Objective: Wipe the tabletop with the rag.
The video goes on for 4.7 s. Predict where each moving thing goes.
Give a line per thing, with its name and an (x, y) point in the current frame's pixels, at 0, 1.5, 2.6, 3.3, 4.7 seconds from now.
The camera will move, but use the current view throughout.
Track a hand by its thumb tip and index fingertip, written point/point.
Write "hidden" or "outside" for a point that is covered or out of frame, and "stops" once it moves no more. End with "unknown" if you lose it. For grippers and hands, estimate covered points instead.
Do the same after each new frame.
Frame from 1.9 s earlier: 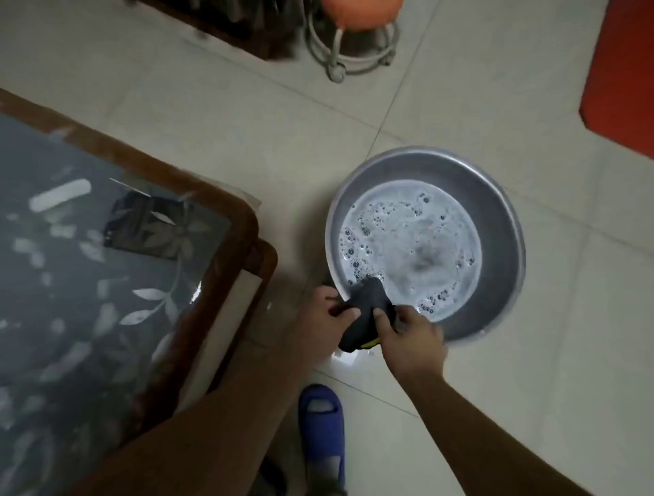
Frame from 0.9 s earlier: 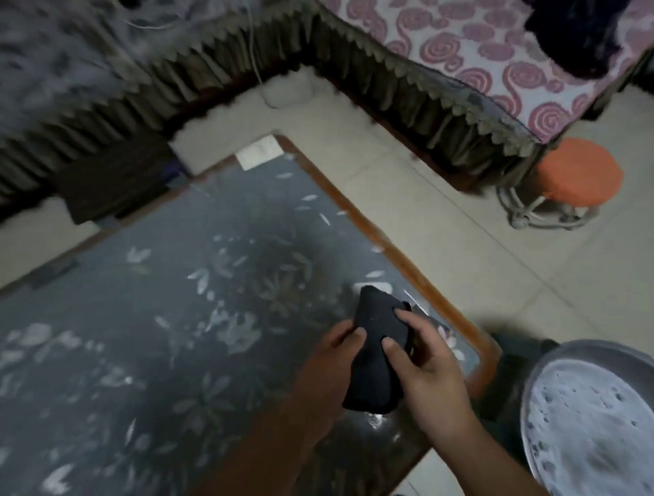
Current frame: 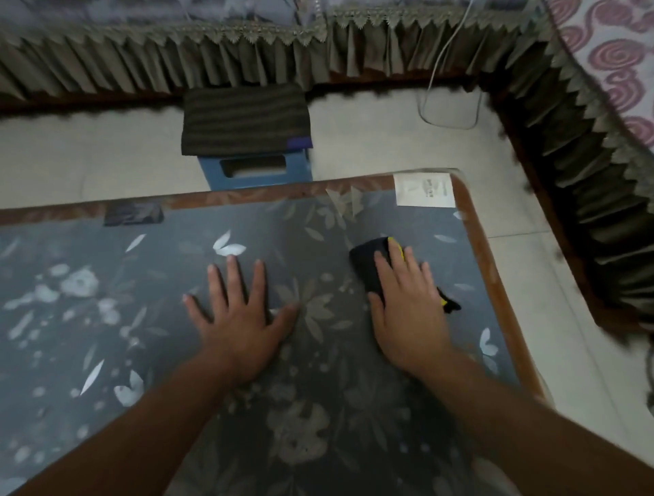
dark gray and yellow rag: (393, 272) (333, 340) (363, 286) (444, 369) outside
left hand: (292, 300)/(258, 257) (256, 312)/(262, 264) (298, 377)/(271, 322) outside/(274, 435) outside/(274, 447)
right hand: (372, 290)/(382, 252) (322, 376)/(309, 328) (345, 310)/(351, 268) (427, 373)/(441, 329) outside

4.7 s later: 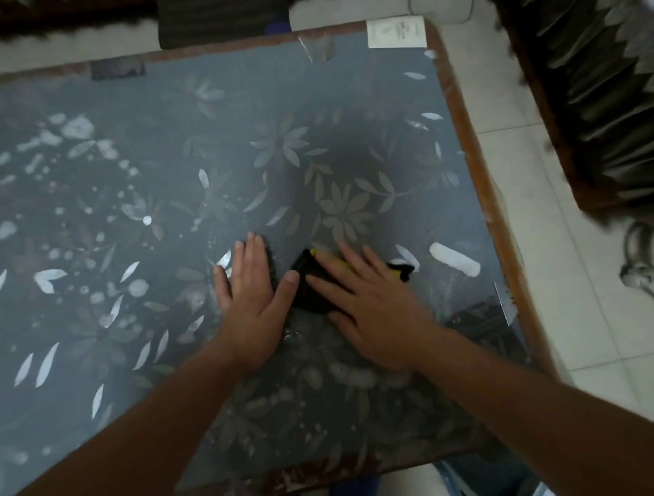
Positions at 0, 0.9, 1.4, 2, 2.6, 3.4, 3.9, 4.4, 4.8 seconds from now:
dark gray and yellow rag: (339, 279) (480, 248) (375, 329) (395, 406) (425, 385) (244, 392) (251, 299) (299, 199) (283, 127)
left hand: (287, 275)/(258, 234) (349, 329)/(321, 264) (318, 306)/(319, 280) (317, 427)/(319, 357) (284, 411)/(299, 359) (182, 371)/(181, 322) (150, 374)/(145, 316) (141, 305)/(138, 263) (141, 177)/(117, 148)
right hand: (331, 313)/(314, 271) (464, 254)/(476, 222) (360, 355)/(372, 309) (386, 427)/(393, 379) (413, 400)/(434, 362) (224, 421)/(228, 369) (245, 313)/(244, 269) (276, 199)/(296, 164) (262, 129)/(276, 100)

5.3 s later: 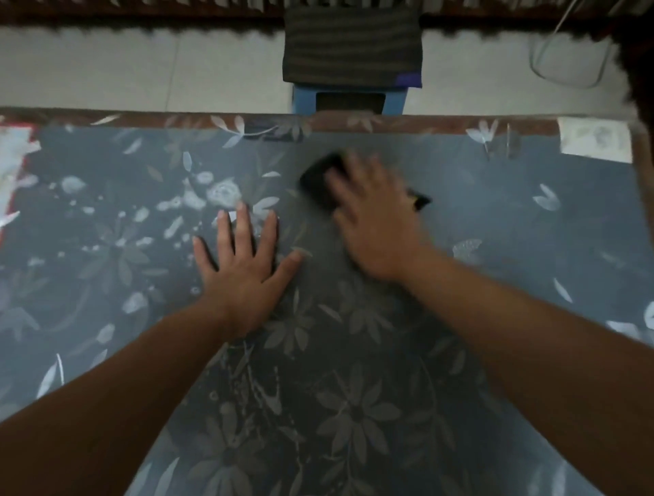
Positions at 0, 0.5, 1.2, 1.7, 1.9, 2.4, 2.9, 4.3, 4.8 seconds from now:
dark gray and yellow rag: (349, 190) (323, 161) (259, 219) (263, 145) (208, 230) (327, 267) (308, 363) outside outside
left hand: (300, 250)/(271, 209) (295, 248)/(267, 208) (197, 286)/(186, 232) (179, 282)/(157, 226) (160, 277)/(144, 224) (169, 375)/(185, 321) (173, 430)/(179, 361) outside outside/(149, 460)
right hand: (338, 205)/(336, 168) (315, 169)/(311, 136) (252, 237)/(249, 202) (242, 144)/(252, 111) (201, 244)/(195, 206) (306, 279)/(323, 240) (291, 386)/(304, 334) outside outside

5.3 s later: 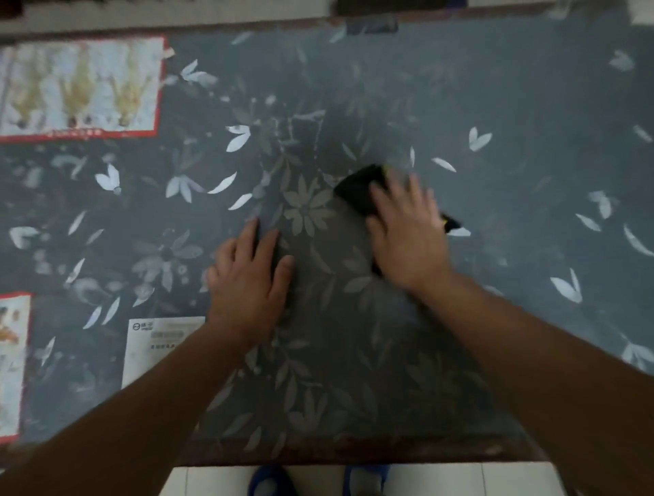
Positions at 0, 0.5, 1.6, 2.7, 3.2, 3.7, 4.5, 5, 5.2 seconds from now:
dark gray and yellow rag: (383, 205) (369, 135) (313, 128) (262, 85) (300, 31) (267, 32) (189, 35) (238, 129) (283, 128)
left hand: (287, 255)/(275, 230) (266, 191)/(252, 163) (247, 108)/(248, 99) (249, 116)/(219, 83) (230, 143)/(220, 118) (190, 166)/(173, 136) (189, 167)/(151, 127) (178, 167)/(171, 155) (177, 211)/(166, 185)
right hand: (372, 217)/(378, 187) (355, 145)/(364, 119) (313, 168)/(313, 135) (269, 111)/(256, 96) (288, 46)/(293, 26) (247, 47)/(253, 26) (184, 58)/(174, 36) (243, 166)/(230, 141) (291, 163)/(273, 134)

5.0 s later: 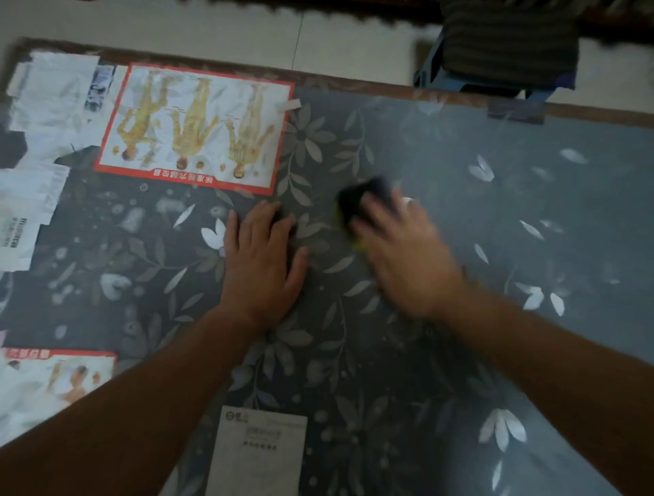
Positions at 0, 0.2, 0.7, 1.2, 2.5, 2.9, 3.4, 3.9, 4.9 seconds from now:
dark gray and yellow rag: (370, 212) (416, 218) (435, 199) (368, 162) (437, 357) (471, 393) outside (226, 485) (159, 365)
left hand: (303, 248)/(289, 225) (297, 299)/(281, 259) (301, 323)/(280, 262) (311, 322)/(271, 259) (280, 420)/(277, 346) (287, 413)/(281, 345) (226, 477)/(238, 407) (131, 446)/(153, 380) (84, 402)/(114, 329)
right hand: (370, 255)/(354, 220) (418, 256)/(402, 220) (416, 226)/(413, 188) (355, 186)/(350, 158) (405, 387)/(415, 341) (446, 421)/(455, 374) outside/(451, 483) outside/(211, 472) (152, 414)/(154, 359)

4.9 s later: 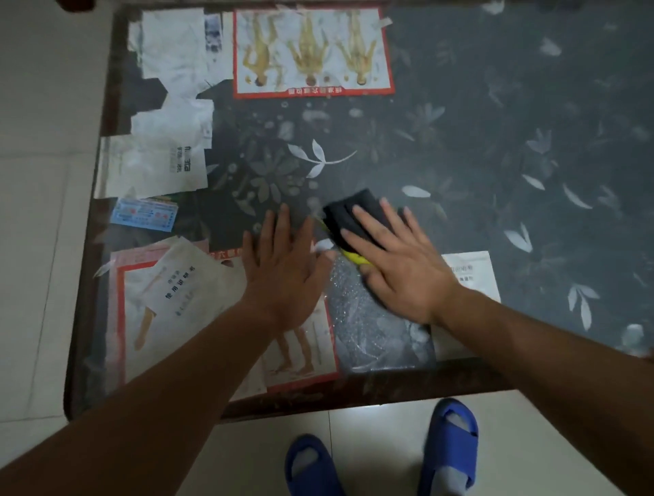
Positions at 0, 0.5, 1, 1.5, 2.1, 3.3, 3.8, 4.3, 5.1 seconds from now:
dark gray and yellow rag: (358, 227) (371, 179) (423, 87) (392, 43) (325, 46) (288, 136) (273, 115) (227, 127) (232, 132)
left hand: (327, 249)/(307, 210) (310, 216)/(295, 183) (307, 154)/(284, 128) (305, 108)/(277, 89) (307, 99)/(280, 78) (226, 134)/(208, 116) (197, 160)/(192, 135) (162, 157)/(154, 134) (199, 90)/(221, 119)
right hand: (365, 266)/(347, 228) (372, 214)/(361, 180) (404, 109)/(405, 85) (369, 68)/(372, 43) (337, 74)/(318, 55) (309, 169)/(284, 147) (272, 147)/(261, 119) (228, 158)/(225, 142) (241, 123)/(246, 123)

